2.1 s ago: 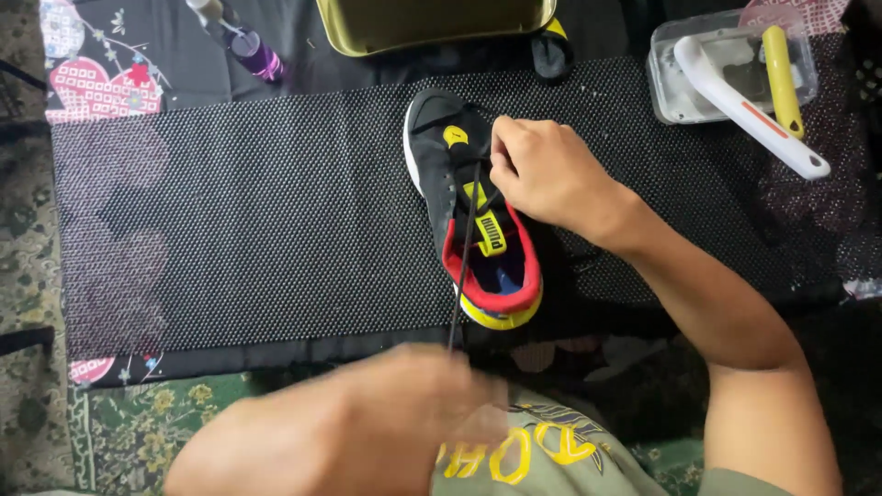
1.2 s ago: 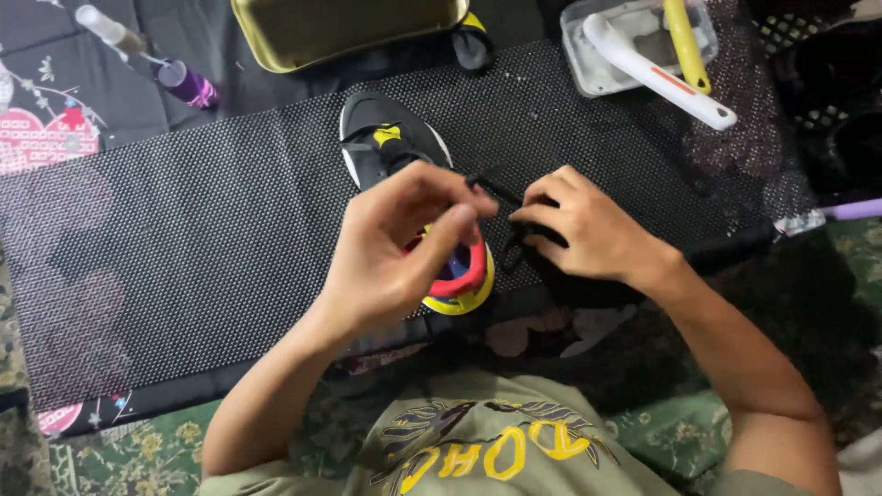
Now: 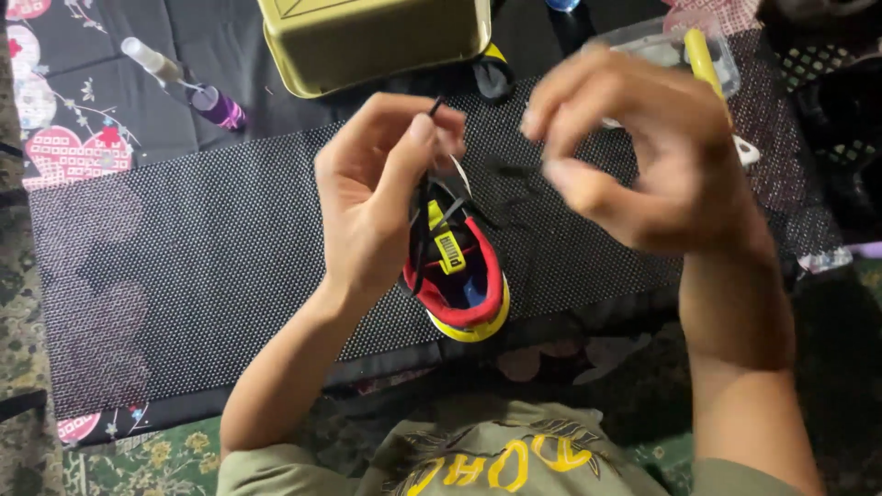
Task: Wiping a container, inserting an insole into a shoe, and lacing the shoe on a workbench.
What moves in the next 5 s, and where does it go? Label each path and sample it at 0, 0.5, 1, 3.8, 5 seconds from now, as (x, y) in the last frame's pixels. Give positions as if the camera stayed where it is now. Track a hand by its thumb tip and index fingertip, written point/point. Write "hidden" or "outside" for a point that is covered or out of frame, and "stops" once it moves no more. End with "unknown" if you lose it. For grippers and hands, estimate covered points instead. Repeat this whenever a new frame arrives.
black shoelace: (444, 204) (405, 153) (412, 151) hidden (413, 201)
left hand: (428, 122)/(450, 126) (393, 77)/(407, 57) (399, 81)/(400, 70) (367, 147)/(376, 142) (396, 191)/(380, 169)
right hand: (548, 158)/(559, 163) (405, 66)/(421, 62) (403, 61)/(393, 49) unknown

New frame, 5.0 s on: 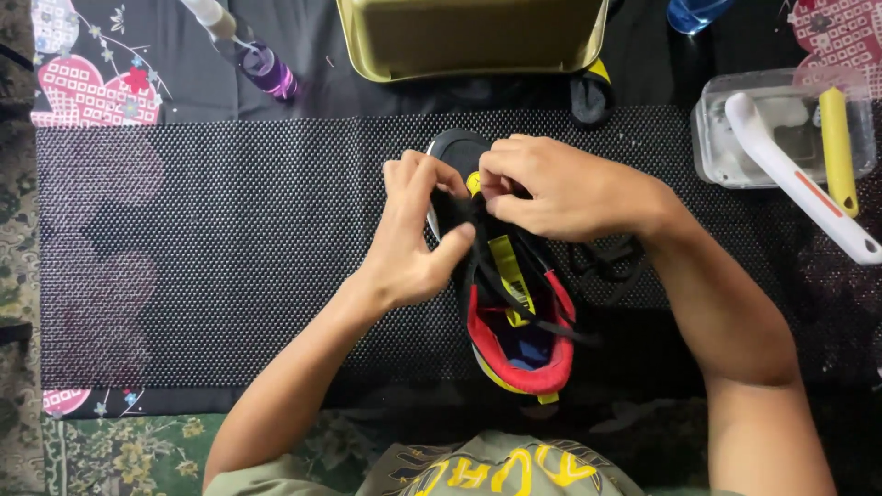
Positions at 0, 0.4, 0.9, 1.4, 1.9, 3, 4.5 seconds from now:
black shoelace: (489, 241) (487, 237) (496, 234) (502, 234) (502, 232) (499, 253) (497, 273)
left hand: (474, 227)/(461, 200) (482, 218)/(467, 209) (491, 214)/(477, 212) (491, 197)/(474, 212) (483, 219)/(475, 211) (479, 213)/(477, 197) (484, 203)/(484, 205)
right hand: (492, 202)/(506, 207) (487, 203)/(509, 210) (518, 240)/(556, 238) (522, 226)/(569, 246) (524, 224)/(562, 243) (500, 202)/(515, 196) (528, 222)/(530, 249)

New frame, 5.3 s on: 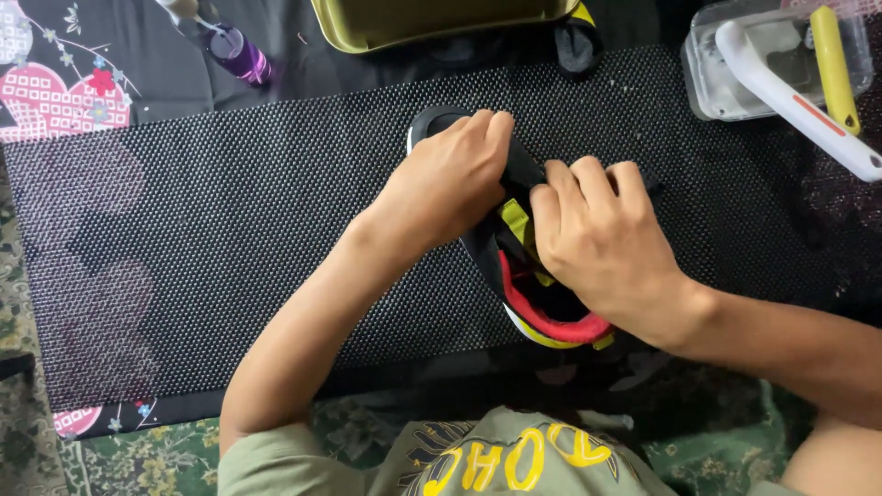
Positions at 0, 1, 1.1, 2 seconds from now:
black shoelace: (510, 234) (516, 223) (515, 222) (517, 211)
left hand: (480, 164)/(492, 159) (485, 187)/(504, 165) (500, 194)/(501, 168) (481, 198)/(485, 176)
right hand: (552, 186)/(554, 211) (582, 224)/(552, 212) (579, 220)/(555, 211) (546, 229)/(562, 221)

